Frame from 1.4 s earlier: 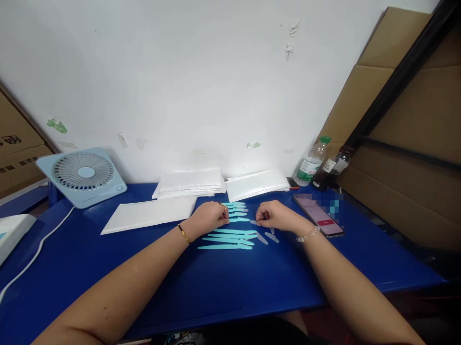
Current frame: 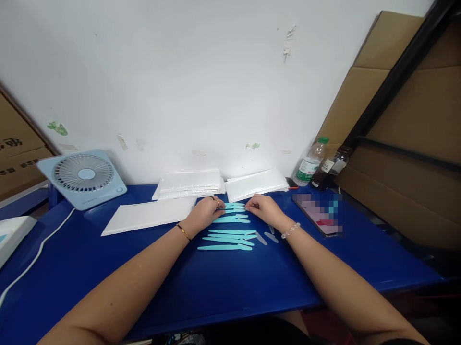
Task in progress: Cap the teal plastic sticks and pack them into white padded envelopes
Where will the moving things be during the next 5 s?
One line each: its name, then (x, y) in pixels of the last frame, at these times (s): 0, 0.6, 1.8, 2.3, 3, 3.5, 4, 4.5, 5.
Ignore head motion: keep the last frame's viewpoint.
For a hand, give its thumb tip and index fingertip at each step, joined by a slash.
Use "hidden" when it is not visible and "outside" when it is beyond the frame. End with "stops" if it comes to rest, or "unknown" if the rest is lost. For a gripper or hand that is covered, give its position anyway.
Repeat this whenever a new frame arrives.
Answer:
left hand: (223, 210)/(224, 210) (221, 207)/(222, 207) (230, 225)/(230, 227) (231, 228)/(230, 227) (232, 223)/(231, 227) (234, 234)/(232, 236) stops
right hand: (248, 208)/(246, 210) (247, 205)/(246, 207) (266, 223)/(264, 224) (269, 229)/(268, 228) (254, 224)/(254, 226) (262, 240)/(263, 237) (265, 231)/(265, 233) (263, 232)/(263, 233) (257, 231)/(255, 232)

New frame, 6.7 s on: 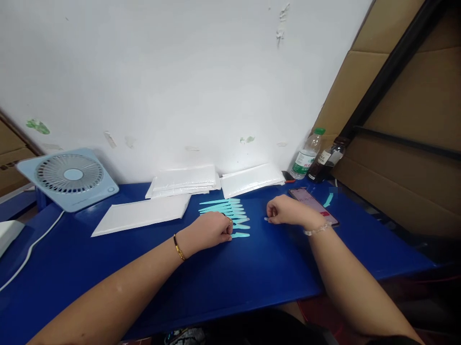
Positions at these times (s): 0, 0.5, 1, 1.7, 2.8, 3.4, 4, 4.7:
white padded envelope: (142, 214) (142, 214) (142, 214) (142, 214) (156, 217) (184, 218) (195, 205) (198, 218)
bunch of teal plastic sticks: (232, 215) (232, 215) (232, 215) (231, 217) (233, 210) (245, 192) (257, 173) (214, 174)
left hand: (231, 239)/(228, 239) (232, 237)/(228, 237) (232, 237)/(230, 236) (229, 234)/(225, 208) (158, 229)/(160, 207) (188, 220)/(201, 206) (188, 211)/(212, 201) (191, 221)/(223, 201)
right hand: (272, 223)/(273, 221) (264, 232)/(263, 229) (251, 235)/(251, 235) (246, 229)/(239, 203) (246, 220)/(247, 219) (247, 203)/(249, 201) (262, 187)/(266, 184) (226, 175)/(210, 164)

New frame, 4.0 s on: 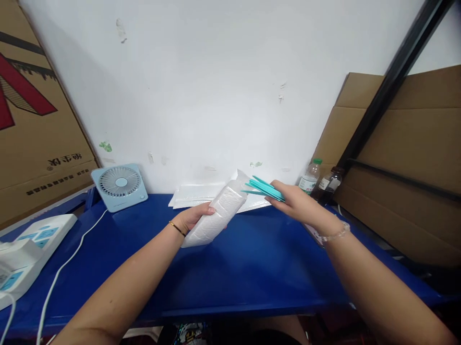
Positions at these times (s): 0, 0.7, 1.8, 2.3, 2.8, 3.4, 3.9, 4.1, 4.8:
white padded envelope: (216, 211) (217, 220) (203, 183) (209, 189) stops
white padded envelope: (256, 201) (256, 201) (256, 201) (251, 198) (236, 225) (234, 220) (217, 214) (199, 210) (189, 218)
bunch of teal plastic sticks: (264, 189) (237, 186) hidden hidden hidden hidden hidden hidden hidden
bunch of teal plastic sticks: hidden hidden hidden hidden hidden (260, 227) (249, 227) (244, 228) (242, 239)
left hand: (215, 212)/(229, 209) (218, 217)/(239, 208) (182, 198)/(193, 193) (200, 200)/(203, 200) (227, 243)/(234, 214) (225, 219)/(223, 209) (188, 217)/(206, 200) (166, 214)/(188, 192) (188, 229)/(192, 208)
right hand: (268, 200)/(271, 198) (244, 188)/(233, 180) (226, 179)/(226, 183) (262, 205)/(251, 196) (236, 232)/(225, 224) (259, 240)/(250, 212) (245, 235)/(239, 218) (245, 235)/(238, 219) (251, 223)/(245, 217)

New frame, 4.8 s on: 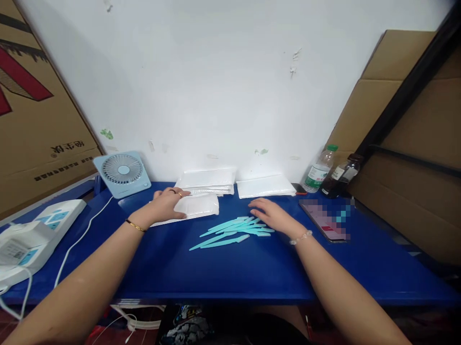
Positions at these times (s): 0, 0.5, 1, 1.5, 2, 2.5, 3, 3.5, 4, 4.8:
teal plastic stick: hidden hidden (237, 221) (238, 205) stops
left hand: (187, 216)/(192, 196) (222, 229)/(224, 229) (231, 226)/(229, 226) (238, 210)/(236, 206) (237, 225)/(234, 225) (244, 227)/(237, 223) (233, 212)/(232, 211) (241, 229)/(240, 227) (247, 229)/(240, 225) (238, 218)/(235, 220)
right hand: (252, 213)/(246, 207) (256, 222)/(255, 222) (246, 221)/(246, 222) (259, 212)/(260, 212) (254, 222)/(255, 222) (249, 232)/(248, 226) (263, 211)/(266, 212) (258, 228)/(259, 225) (266, 231)/(266, 226) (262, 216)/(263, 218)

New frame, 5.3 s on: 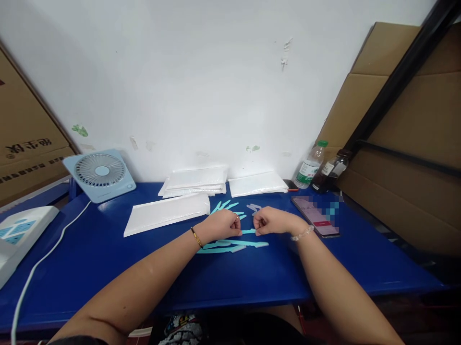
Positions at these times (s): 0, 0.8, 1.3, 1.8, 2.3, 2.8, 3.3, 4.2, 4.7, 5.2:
bunch of teal plastic sticks: (230, 242) (230, 242) (230, 242) (230, 242) (230, 242) (230, 242) (238, 226) (228, 239) stops
left hand: (243, 234)/(238, 233) (242, 238)/(238, 238) (225, 248)/(222, 239) (232, 237)/(227, 235) (218, 249)/(218, 247) (238, 233)/(235, 223) (242, 240)/(236, 214) (227, 213)/(225, 211) (227, 211)/(227, 212) (227, 208)/(228, 209)
right hand: (258, 236)/(259, 233) (258, 239)/(260, 237) (247, 244)/(247, 238) (254, 228)/(257, 228) (248, 228)/(249, 228) (259, 213)/(257, 213) (249, 216)/(245, 202) (249, 208)/(246, 207) (243, 210)/(242, 210) (242, 206)/(239, 205)

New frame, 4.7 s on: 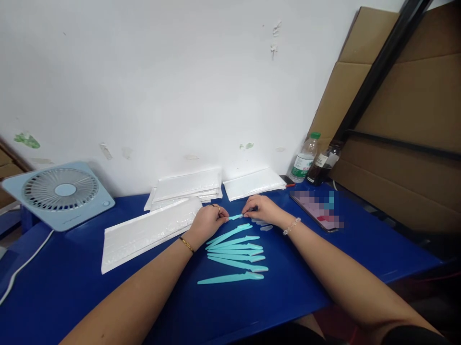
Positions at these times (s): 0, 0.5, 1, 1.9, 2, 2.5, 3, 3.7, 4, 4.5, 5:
left hand: (227, 219)/(228, 219) (227, 216)/(228, 216) (231, 225)/(229, 227) (230, 221)/(226, 222) (230, 221)/(226, 222) (230, 221)/(228, 222) (230, 221)/(227, 222) (231, 220)/(229, 219) (233, 231)/(231, 231) (230, 223)/(228, 223) (234, 225)/(231, 221)
right hand: (245, 215)/(243, 215) (243, 211)/(240, 210) (253, 211)/(252, 211) (249, 216)/(252, 215) (250, 216)/(253, 215) (251, 216)/(251, 216) (251, 215)/(250, 216) (257, 204)/(255, 206) (268, 212)/(263, 211) (248, 217)/(247, 219) (260, 218)/(254, 217)

